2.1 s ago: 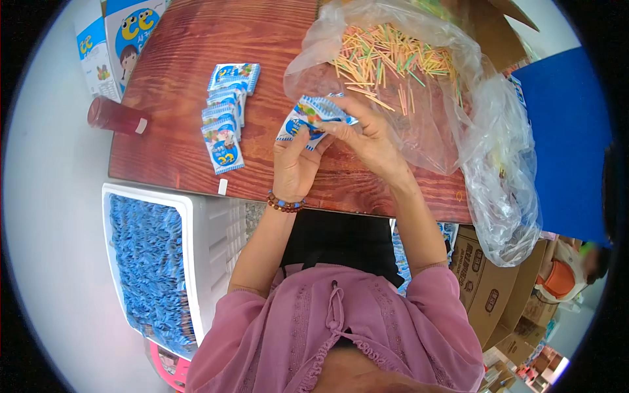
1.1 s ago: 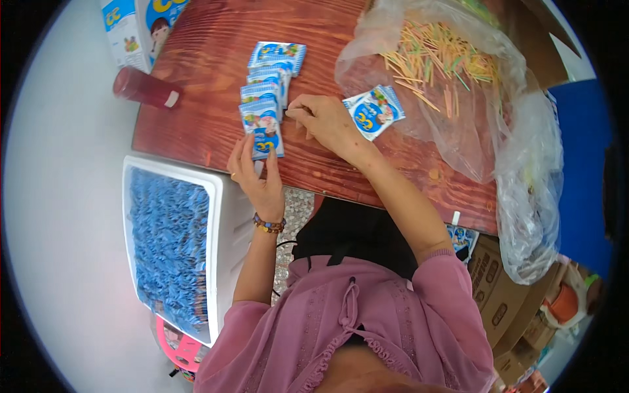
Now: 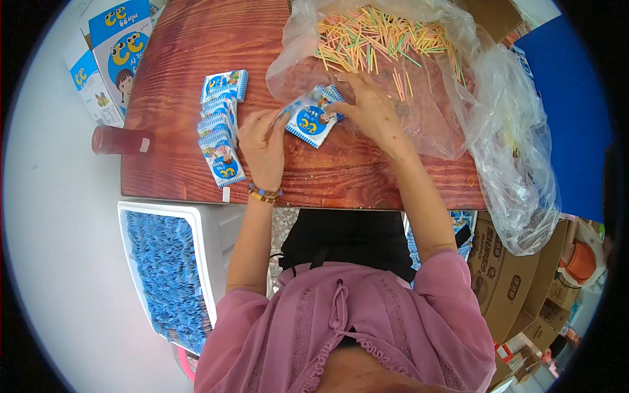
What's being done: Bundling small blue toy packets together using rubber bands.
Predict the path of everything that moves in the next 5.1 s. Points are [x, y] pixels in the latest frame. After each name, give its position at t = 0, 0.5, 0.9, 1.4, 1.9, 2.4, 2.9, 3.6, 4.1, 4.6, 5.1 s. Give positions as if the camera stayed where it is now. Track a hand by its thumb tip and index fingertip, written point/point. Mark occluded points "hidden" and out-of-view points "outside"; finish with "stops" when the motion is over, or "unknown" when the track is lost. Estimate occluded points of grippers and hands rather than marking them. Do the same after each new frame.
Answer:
blue and white candy packet: [298, 105] [319, 128] [324, 133] [324, 134] [331, 136] [315, 155] [314, 161] [317, 160] stops
left hand: [284, 118]/[283, 112] [299, 127]/[304, 121] [304, 132]/[308, 123] [292, 133]/[301, 128] [300, 133]/[312, 131] [288, 160]/[295, 166] [300, 169]/[303, 172] stops
right hand: [330, 107]/[339, 81] [334, 120]/[327, 114] [338, 125]/[334, 124] [347, 125]/[344, 125] [339, 158]/[325, 141] [354, 77]/[351, 70] [345, 63]/[355, 45] [384, 56]/[364, 36] [377, 61]/[365, 54] [377, 50]/[373, 44] [377, 44]/[373, 42]

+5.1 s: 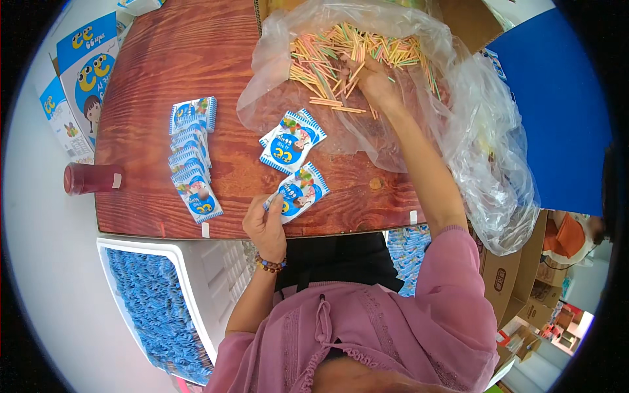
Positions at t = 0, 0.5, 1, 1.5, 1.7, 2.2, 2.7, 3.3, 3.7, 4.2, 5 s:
blue and white candy packet: [299, 193] [297, 192] [295, 192] [291, 192] [282, 192] [298, 169] [314, 141] [316, 142] [315, 139] [292, 144] [204, 213]
bunch of colorful candy sticks: [352, 77] [342, 71] [342, 76] [350, 84] [356, 80] [374, 83] [375, 95] [359, 115] [341, 119] hidden hidden
left hand: [278, 199]/[279, 199] [274, 198]/[277, 196] [276, 197]/[278, 196] [264, 196]/[273, 199] [254, 195]/[266, 195] [266, 171]/[280, 168] [285, 142]/[296, 139] [284, 144]/[295, 137] [282, 142]/[289, 132] [267, 150]/[279, 133] [206, 213]/[196, 203]
right hand: [348, 60]/[343, 59] [338, 74]/[337, 66] [340, 80]/[343, 74] [344, 86]/[347, 85] [349, 82]/[348, 81] [383, 67]/[363, 62] [389, 82]/[364, 69] [376, 104]/[361, 96] [359, 117]/[335, 107] [316, 137]/[308, 119] [214, 198]/[228, 198]

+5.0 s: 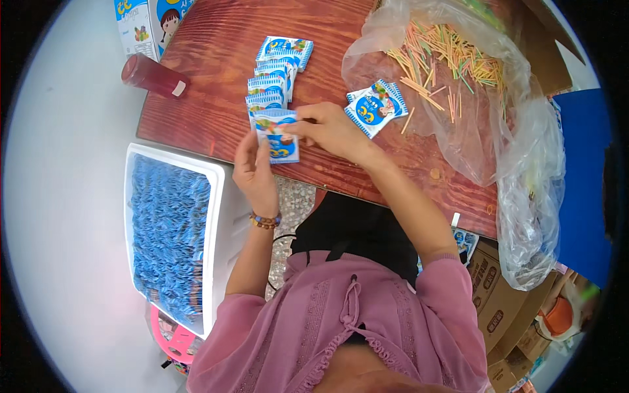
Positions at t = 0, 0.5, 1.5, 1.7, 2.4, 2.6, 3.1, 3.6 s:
blue and white candy packet: [374, 109] [379, 103] [375, 97] [387, 114] [389, 126] [389, 131] [386, 131] [383, 130]
left hand: [271, 141]/[264, 129] [281, 141]/[258, 121] [349, 106]/[346, 108] [362, 117]/[361, 119] [375, 123]/[378, 117] [373, 128]/[374, 120] [365, 125]/[368, 119] [355, 118]/[364, 119]
right hand: [290, 128]/[299, 135] [351, 108]/[353, 103] [395, 114]/[404, 93] [406, 111]/[402, 100] [400, 129]/[397, 123] [400, 131]/[396, 124] [397, 135]/[393, 129] [419, 141]/[419, 125]

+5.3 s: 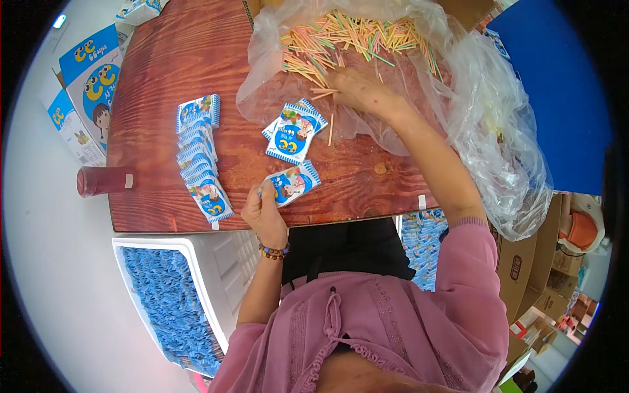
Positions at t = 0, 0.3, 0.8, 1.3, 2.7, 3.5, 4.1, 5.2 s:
bunch of colorful candy sticks: hidden hidden hidden hidden [370, 61] [362, 83] [349, 89] [373, 83]
right hand: [335, 90]/[337, 85] [332, 68]/[339, 67] [303, 40]/[316, 32] [325, 37]/[325, 28] [371, 50]/[359, 54] [362, 86]/[369, 83] [356, 87]/[361, 86] [366, 83]/[361, 80]

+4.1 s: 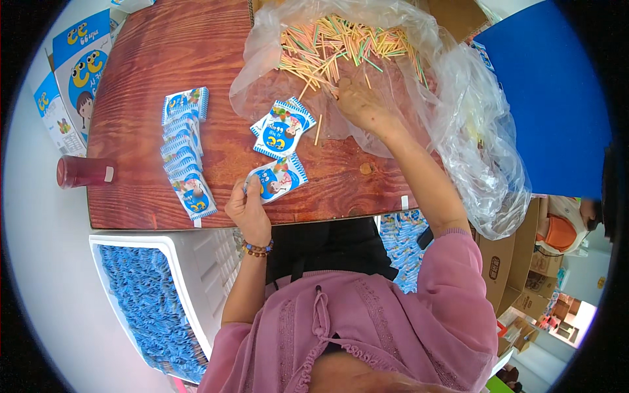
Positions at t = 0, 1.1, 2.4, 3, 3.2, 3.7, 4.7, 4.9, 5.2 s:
blue and white candy packet: [277, 178] [268, 175] [278, 130] [241, 165] [203, 202] [197, 185] hidden hidden hidden
stack of blue candy packets: [182, 154] [182, 154] [182, 154] [182, 154] [182, 154] [185, 158] [189, 190] stops
bunch of colorful candy sticks: [337, 91] [362, 87] hidden hidden hidden hidden hidden hidden hidden
left hand: [252, 179]/[258, 176] [244, 176]/[254, 171] [258, 141]/[268, 124] [235, 178]/[232, 165] [202, 216]/[182, 205] [219, 177]/[165, 180] [219, 187]/[161, 202] [213, 187]/[163, 200] [211, 183]/[160, 199]
right hand: [344, 89]/[349, 89] [355, 85]/[350, 83] [303, 134]/[297, 104] [256, 159]/[250, 157] [210, 189]/[209, 193] [186, 125]/[194, 121] [182, 177]/[182, 175] [195, 207]/[175, 182] [201, 211]/[177, 181]

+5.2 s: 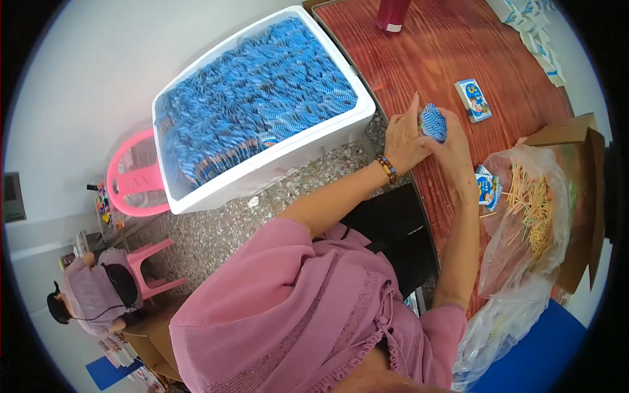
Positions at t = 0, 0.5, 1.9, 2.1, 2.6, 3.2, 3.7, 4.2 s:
stack of blue candy packets: [432, 123] [427, 121] [235, 142] [240, 143] [248, 142] [255, 142] [257, 138] hidden
left hand: [436, 141]/[414, 94] [430, 144]/[408, 90] [223, 152]/[220, 142] [229, 151]/[228, 142] [243, 158]/[242, 149] [243, 158]/[240, 157] [259, 153]/[247, 149] [285, 130]/[279, 127]
right hand: [422, 141]/[437, 112] [425, 132]/[434, 108] [225, 129]/[249, 120] [231, 132]/[255, 126] [251, 147]/[262, 130] [269, 135]/[271, 130] [273, 139]/[279, 138] [413, 179]/[408, 175]

